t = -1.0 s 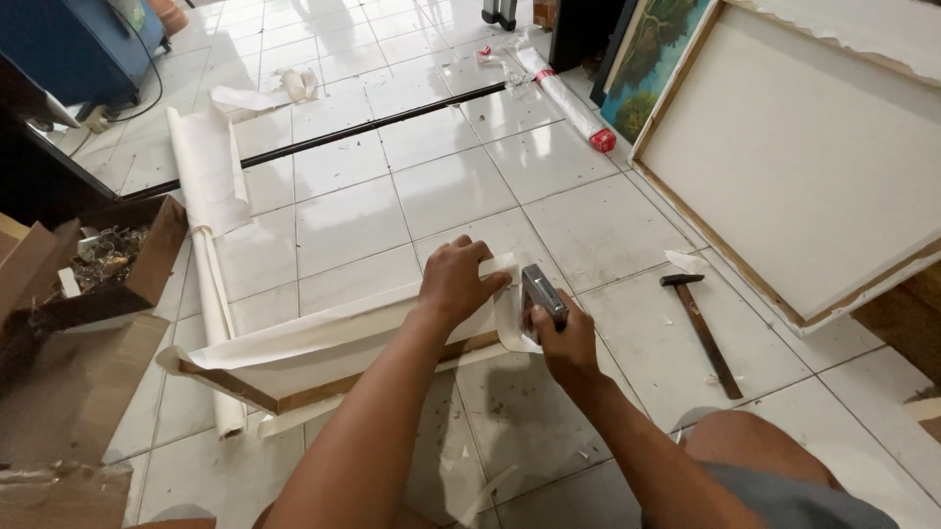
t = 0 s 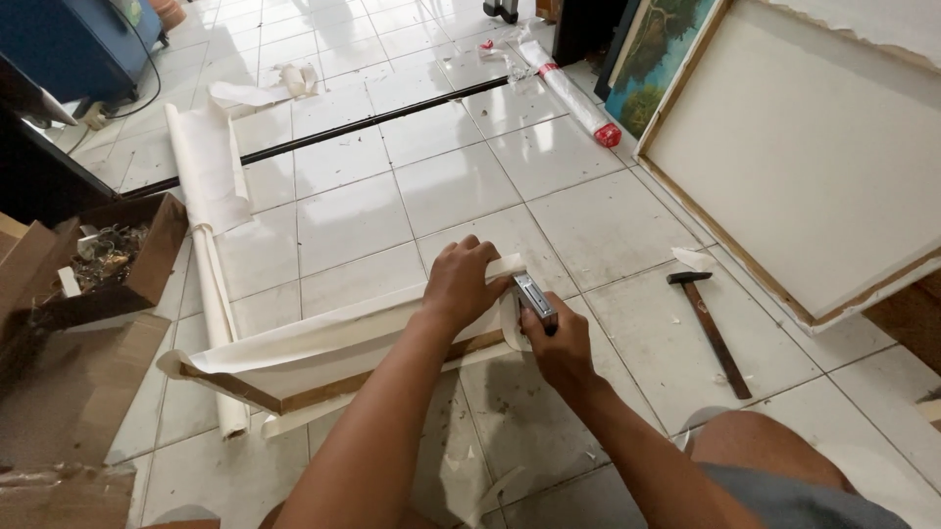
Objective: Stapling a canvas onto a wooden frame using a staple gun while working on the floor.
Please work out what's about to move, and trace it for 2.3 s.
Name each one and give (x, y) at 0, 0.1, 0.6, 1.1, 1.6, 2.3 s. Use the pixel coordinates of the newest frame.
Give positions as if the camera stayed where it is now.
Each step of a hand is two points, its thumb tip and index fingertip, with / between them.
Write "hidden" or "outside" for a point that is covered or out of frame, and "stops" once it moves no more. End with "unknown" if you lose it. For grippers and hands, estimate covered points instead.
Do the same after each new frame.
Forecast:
canvas on a small wooden frame: (347, 353) (347, 353) (348, 357) (349, 357) (362, 377) (544, 305)
metal staple gun: (535, 303) (535, 303) (534, 310) (590, 323) (631, 369) (631, 369)
left hand: (506, 280)/(495, 261) (507, 280)/(495, 261) (509, 292)/(498, 269) (525, 273)/(496, 268) (541, 334)/(507, 265) (470, 344)/(494, 289)
right hand: (525, 312)/(524, 322) (524, 311)/(524, 322) (524, 312)/(529, 322) (574, 343)/(598, 329) (525, 300)/(527, 272) (609, 272)/(619, 241)

